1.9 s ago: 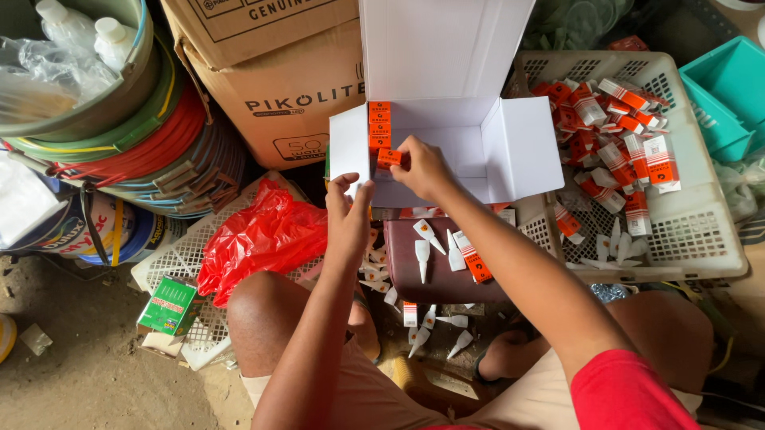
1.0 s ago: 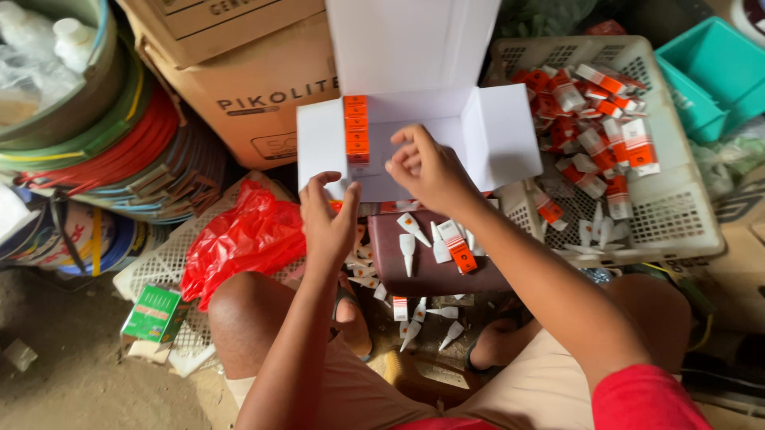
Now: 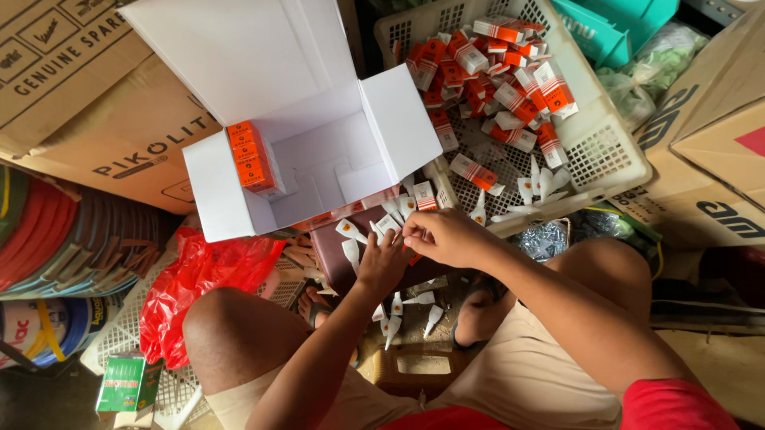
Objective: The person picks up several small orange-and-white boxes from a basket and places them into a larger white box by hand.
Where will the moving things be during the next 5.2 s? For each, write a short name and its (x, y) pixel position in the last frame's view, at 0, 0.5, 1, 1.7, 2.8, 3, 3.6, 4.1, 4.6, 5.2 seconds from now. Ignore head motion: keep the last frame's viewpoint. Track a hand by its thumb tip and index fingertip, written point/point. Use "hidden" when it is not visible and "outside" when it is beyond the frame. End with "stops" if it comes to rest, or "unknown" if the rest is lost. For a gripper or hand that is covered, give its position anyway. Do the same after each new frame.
small orange-and-white box: (400, 242) (414, 244) (385, 236) (349, 226) (355, 233) (359, 236) (343, 234) (325, 248) (325, 249) (334, 247)
left hand: (404, 261)/(407, 261) (409, 262)/(409, 243) (377, 257)/(378, 223) (364, 261)/(320, 225) (333, 240)/(349, 226) (337, 240)/(356, 215) (326, 241)/(347, 212) (303, 237)/(339, 219) (294, 234)/(331, 225) (311, 230)/(346, 231)
right hand: (411, 247)/(413, 243) (412, 230)/(410, 224) (406, 259)/(397, 244) (363, 262)/(373, 248) (365, 236)/(358, 230) (370, 232)/(361, 222) (365, 233)/(355, 230) (375, 238)/(376, 239) (384, 257)/(381, 236) (377, 260)/(379, 245)

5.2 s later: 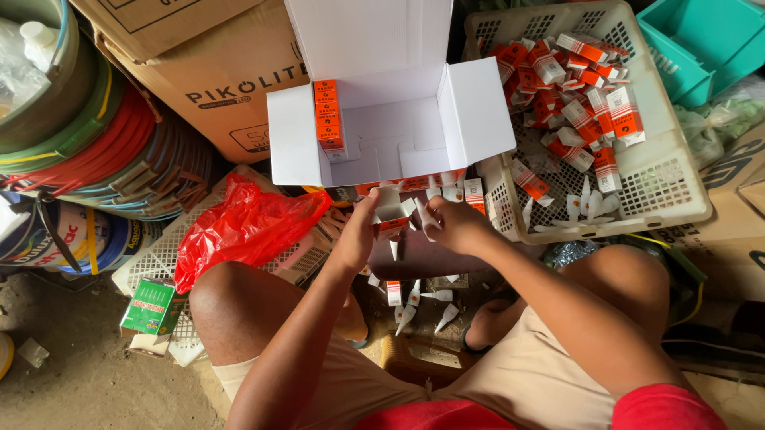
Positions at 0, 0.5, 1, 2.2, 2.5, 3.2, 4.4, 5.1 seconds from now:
small orange-and-white box: (390, 217) (401, 230) (406, 236) (382, 223) (383, 223) (384, 226) (401, 234) (405, 232)
small white glue bottle: (426, 219) (448, 192) (422, 210) hidden hidden hidden hidden hidden
left hand: (381, 192)/(409, 203) (404, 203)/(402, 204) (404, 202)/(418, 216) (372, 197)/(401, 213) (373, 198)/(402, 214) (375, 198)/(404, 216) (401, 208)/(414, 216) (420, 192)/(433, 207)
right hand: (429, 238)/(431, 225) (456, 197)/(451, 189) (422, 222)/(420, 206) (421, 221)/(426, 229) (423, 214)/(427, 220) (427, 208)/(430, 212) (426, 210)/(422, 205) (420, 213)/(420, 203)

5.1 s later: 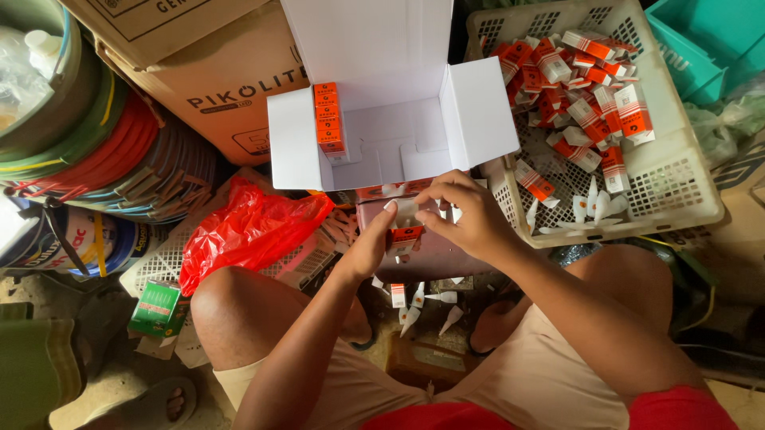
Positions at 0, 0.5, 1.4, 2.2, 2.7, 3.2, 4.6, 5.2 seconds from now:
left hand: (418, 197)/(432, 211) (415, 201)/(430, 232) (370, 202)/(417, 213) (386, 209)/(427, 227) (409, 219)/(427, 231) (396, 213)/(430, 232) (405, 215)/(437, 236) (398, 207)/(435, 232)
right hand: (419, 218)/(419, 207) (422, 213)/(423, 211) (444, 197)/(433, 190) (423, 219)/(416, 212) (421, 221)/(407, 208) stops

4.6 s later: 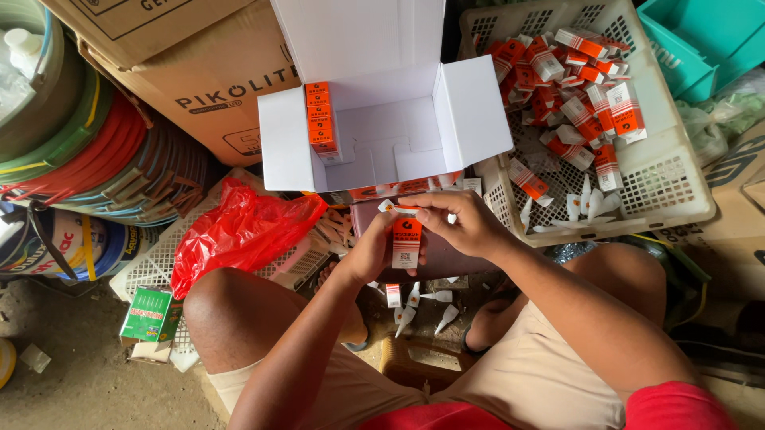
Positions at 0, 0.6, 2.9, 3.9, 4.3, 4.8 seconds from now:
small orange-and-white box: (406, 241) (406, 242) (331, 151) stops
right hand: (417, 216)/(399, 208) (419, 220)/(400, 211) (345, 168)/(351, 155) (345, 166)/(342, 133) (386, 140)/(387, 115) (430, 248)/(435, 220)

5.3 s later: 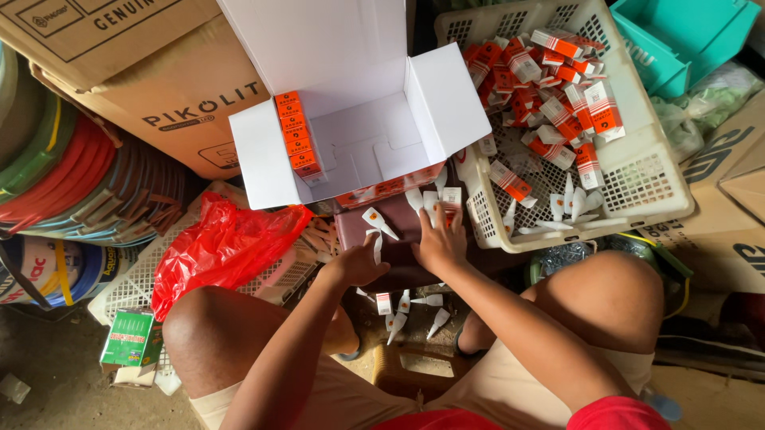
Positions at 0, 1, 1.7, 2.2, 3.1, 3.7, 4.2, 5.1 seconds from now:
small orange-and-white box: (451, 207) (411, 232) (391, 245) (372, 231) (443, 270) (376, 258) (375, 243) (381, 235)
small white glue bottle: hidden (441, 180) (441, 180) (441, 180) (441, 180) (441, 180) (439, 186) (436, 198)
left hand: (389, 272)/(378, 242) (384, 269)/(377, 245) (400, 264)/(392, 259) (377, 260)/(366, 243) (433, 293)/(448, 266) (385, 260)/(382, 246) (395, 275)/(371, 250) (385, 262)/(376, 240)
right hand: (414, 252)/(425, 218) (432, 230)/(419, 223) (397, 271)/(409, 262) (406, 260)/(413, 242) (424, 253)/(439, 228) (441, 218)/(435, 196) (434, 225)/(435, 223) (445, 219)/(446, 211)

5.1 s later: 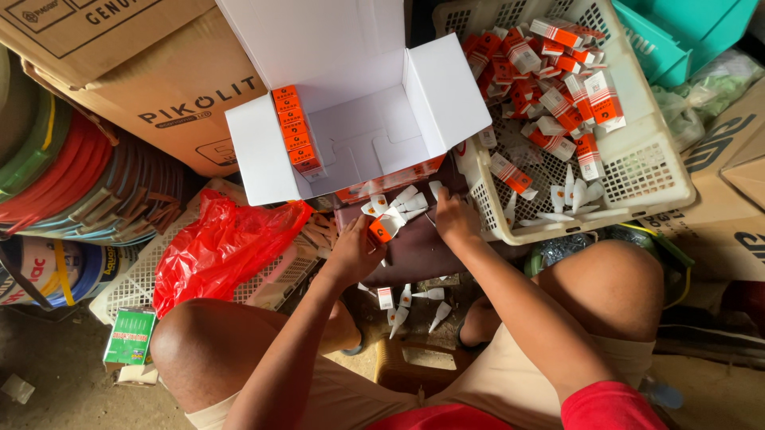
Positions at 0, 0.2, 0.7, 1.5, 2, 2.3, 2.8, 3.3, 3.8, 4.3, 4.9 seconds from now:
small white glue bottle: (436, 191) (432, 194) (415, 211) (398, 208) (403, 220) hidden hidden hidden hidden hidden hidden
left hand: (386, 255)/(377, 233) (397, 244)/(383, 230) (385, 218)/(378, 222) (374, 211)/(371, 207) (387, 220)/(386, 233) (389, 220)/(389, 233) (371, 212)/(372, 215) (366, 209)/(357, 212) (369, 210)/(366, 209) (369, 217)/(370, 212) (374, 221)/(381, 224)
right hand: (445, 212)/(446, 204) (445, 213)/(445, 208) (436, 216)/(430, 212) (431, 207)/(422, 201) (409, 231)/(410, 224) (405, 234)/(402, 229) (418, 225)/(413, 218) (429, 224)/(435, 223) (437, 234)/(443, 236) (433, 235)/(440, 232) (420, 215)/(418, 212)

